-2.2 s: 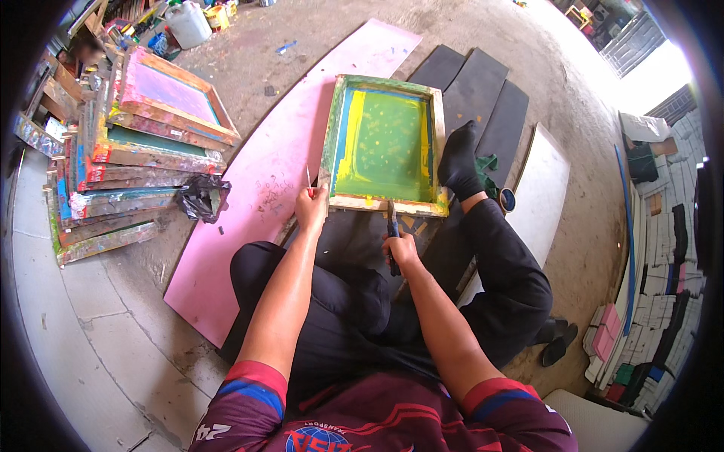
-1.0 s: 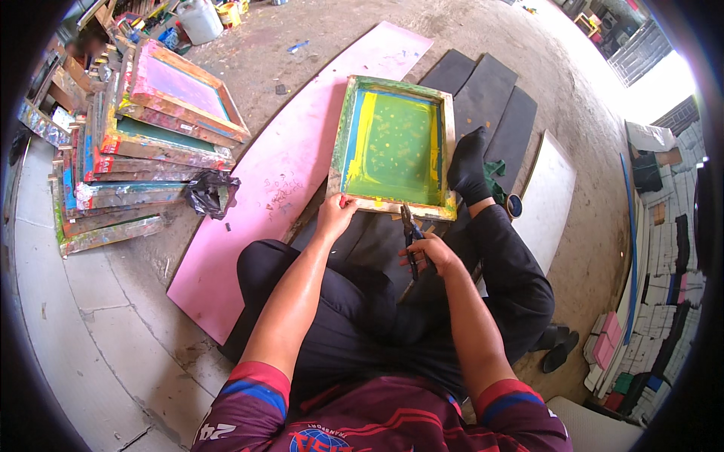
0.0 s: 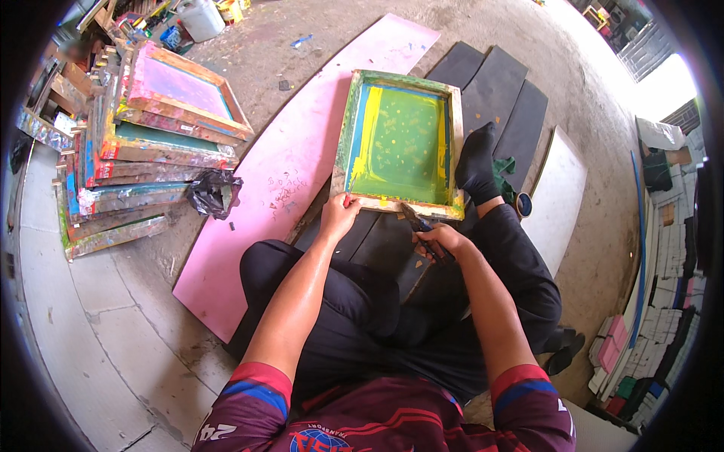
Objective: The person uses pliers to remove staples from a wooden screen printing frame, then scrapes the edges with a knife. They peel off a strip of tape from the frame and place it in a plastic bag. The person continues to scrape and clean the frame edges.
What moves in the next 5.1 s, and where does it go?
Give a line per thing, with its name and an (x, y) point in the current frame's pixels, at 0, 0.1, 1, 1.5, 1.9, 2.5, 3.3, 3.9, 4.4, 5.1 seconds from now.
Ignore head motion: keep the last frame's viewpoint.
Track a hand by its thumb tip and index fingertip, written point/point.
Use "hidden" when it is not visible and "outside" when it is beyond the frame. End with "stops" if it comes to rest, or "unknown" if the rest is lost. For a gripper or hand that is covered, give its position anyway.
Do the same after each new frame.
black-handled pliers: (423, 229) (421, 230) (390, 247) (347, 224) (305, 212) (355, 230) (417, 238) stops
small red-handled knife: (346, 200) (346, 200) (365, 204) (307, 181) (273, 179) (269, 181) (327, 202) (331, 194) (326, 194) (332, 192)
right hand: (418, 235)/(415, 240) (414, 239)/(414, 240) (392, 271)/(386, 261) (345, 243)/(334, 235) (310, 230)/(302, 223) (350, 243)/(348, 237) (411, 245)/(413, 246) (414, 242)/(418, 249) stops

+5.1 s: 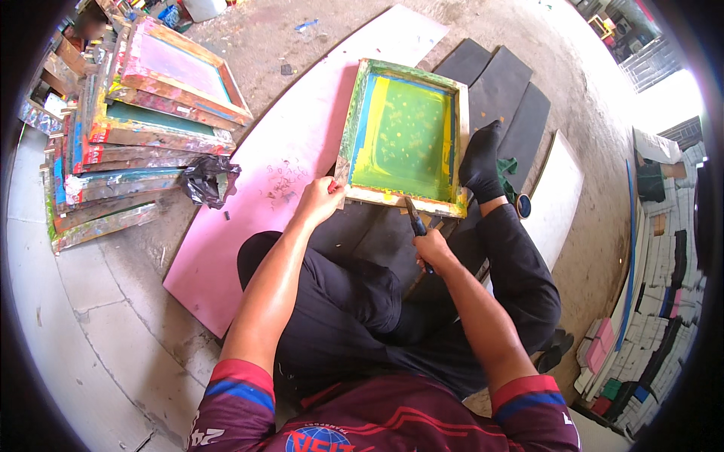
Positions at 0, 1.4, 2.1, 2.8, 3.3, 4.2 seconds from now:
black-handled pliers: (419, 228) (351, 219) (409, 238) (404, 231) (403, 233) (339, 212)
small red-handled knife: (334, 183) (271, 171) (306, 177) stops
left hand: (344, 188)/(334, 194) (285, 167)/(287, 173) (321, 176)/(315, 189) (326, 177)/(319, 191) (326, 179)/(319, 192) (324, 177)/(328, 181)
right hand: (415, 240)/(418, 243) (354, 233)/(350, 224) (404, 247)/(404, 244) (395, 245)/(396, 243) (392, 251)/(389, 247) (343, 234)/(339, 223)

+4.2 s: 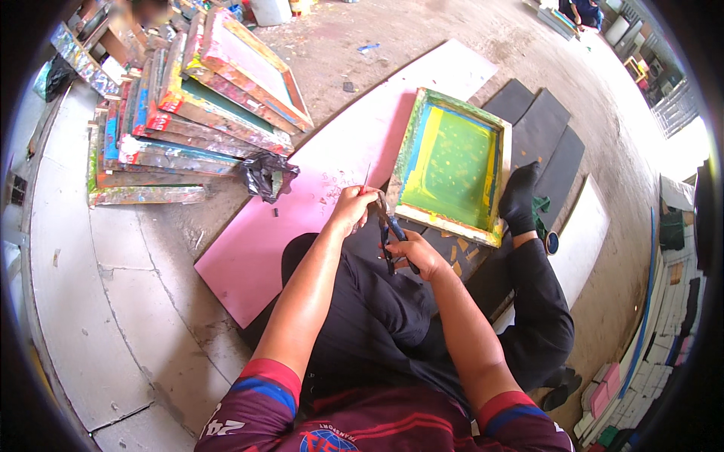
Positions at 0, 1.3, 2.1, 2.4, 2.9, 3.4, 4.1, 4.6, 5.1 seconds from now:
black-handled pliers: (387, 226) (430, 248) (462, 244) (463, 243) (458, 250) (461, 248) (425, 250) (450, 249) (458, 248)
small red-handled knife: (363, 188) (372, 191) (372, 194) (376, 194) (375, 195) (371, 198) (399, 209) (354, 183) (329, 183)
left hand: (378, 192)/(380, 196) (383, 195)/(368, 205) (383, 201)/(366, 210) (387, 198)/(369, 208) (385, 199)/(370, 209) (383, 203)/(371, 216) (411, 217)/(409, 219) (367, 184)/(364, 192) (339, 188)/(340, 193)
right hand: (388, 246)/(384, 237) (424, 264)/(425, 260) (463, 260)/(461, 249) (466, 261)/(471, 257) (460, 260)/(467, 258) (465, 255)/(470, 249) (420, 267)/(425, 267) (447, 263)/(447, 265) (458, 258)/(455, 250)

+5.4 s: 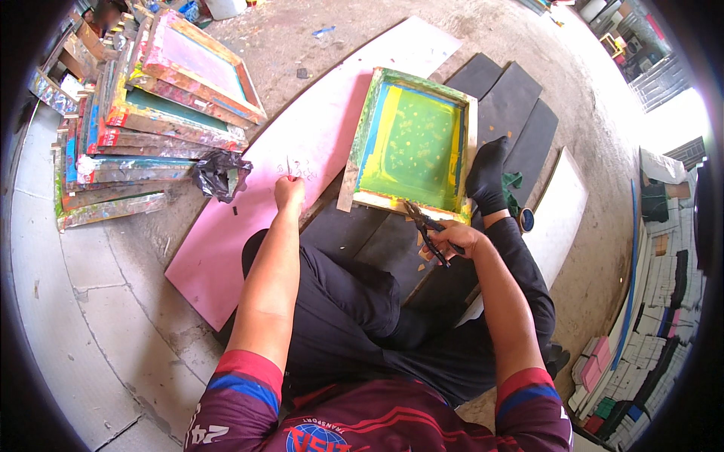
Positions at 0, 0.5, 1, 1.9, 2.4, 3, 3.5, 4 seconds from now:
black-handled pliers: (427, 227) (425, 231) (419, 230) (327, 192) (321, 191) (375, 218) (424, 231) (416, 231)
small red-handled knife: (290, 174) (336, 184) (336, 182) (285, 166) (281, 163) (286, 167) (294, 163) (294, 166)
left hand: (299, 178)/(298, 183) (343, 188)/(338, 189) (342, 190)/(339, 189) (299, 165)/(305, 169) (294, 158)/(296, 170) (298, 161)/(292, 176) (310, 160)/(303, 174) (311, 167)/(304, 180)
right hand: (428, 234)/(424, 233) (419, 241)/(426, 249) (415, 240)/(424, 243) (331, 213)/(328, 201) (326, 213)/(329, 208) (373, 233)/(377, 232) (425, 236)/(422, 237) (420, 234)/(406, 239)

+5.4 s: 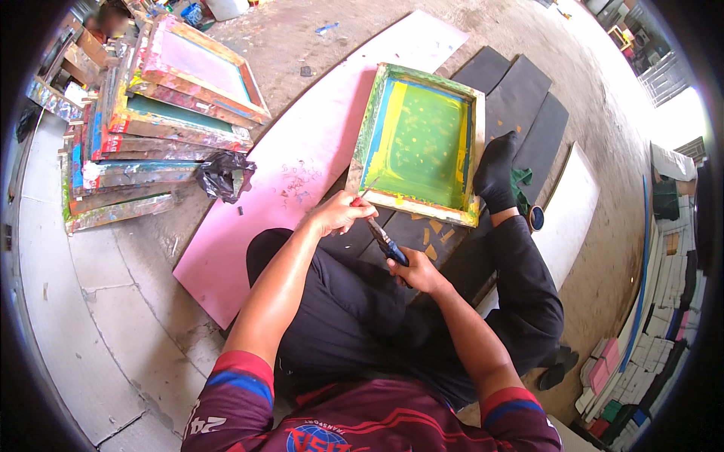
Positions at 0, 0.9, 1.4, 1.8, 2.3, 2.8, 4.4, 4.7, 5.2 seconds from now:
black-handled pliers: (388, 245) (409, 242) (408, 237) (407, 234) (404, 235) (405, 237) (405, 237) (402, 233) (405, 229)
small red-handled knife: (360, 198) (323, 174) (304, 167) (318, 169) (319, 170) (319, 170) (301, 169) (303, 168) (317, 168)
left hand: (373, 210)/(372, 215) (336, 172)/(334, 182) (313, 164)/(309, 176) (329, 167)/(322, 179) (328, 167)/(323, 180) (330, 168)/(324, 182) (312, 171)/(312, 179) (314, 167)/(311, 178) (327, 168)/(320, 178)
right hand: (387, 261)/(393, 264) (398, 250)/(399, 255) (397, 241)/(400, 251) (394, 241)/(402, 244) (396, 231)/(395, 237) (413, 226)/(398, 245) (397, 230)/(396, 238) (393, 223)/(394, 234) (392, 229)/(395, 235)

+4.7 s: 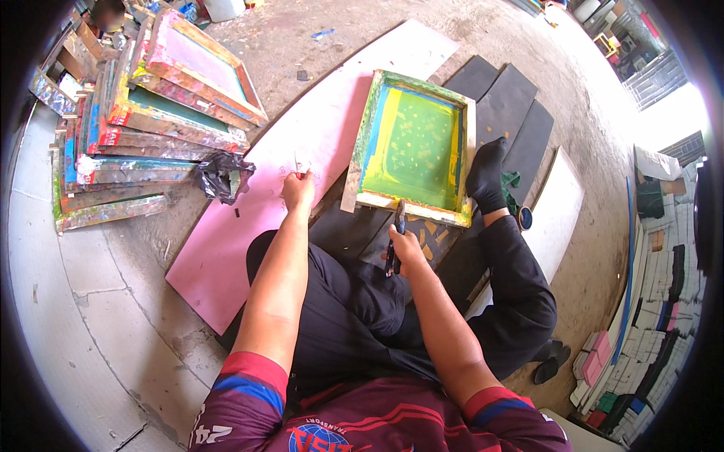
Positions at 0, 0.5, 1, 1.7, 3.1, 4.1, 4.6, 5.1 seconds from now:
black-handled pliers: (397, 234) (400, 230) (398, 234) (393, 234) (393, 233) (393, 228) (394, 231) (375, 227)
small red-handled knife: (299, 171) (313, 171) (333, 176) (332, 172) (301, 167) (313, 168) (310, 167) (353, 186)
left hand: (310, 170)/(306, 181) (323, 170)/(316, 181) (347, 179)/(345, 185) (345, 175)/(342, 182) (315, 165)/(313, 177) (326, 165)/(324, 178) (325, 165)/(322, 178) (364, 190)/(362, 195)
right hand: (389, 224)/(389, 235) (388, 231)/(390, 237) (386, 238)/(386, 243) (385, 233)/(382, 238) (387, 231)/(381, 241) (384, 237)/(394, 235) (382, 241)/(383, 237) (366, 238)/(364, 235)

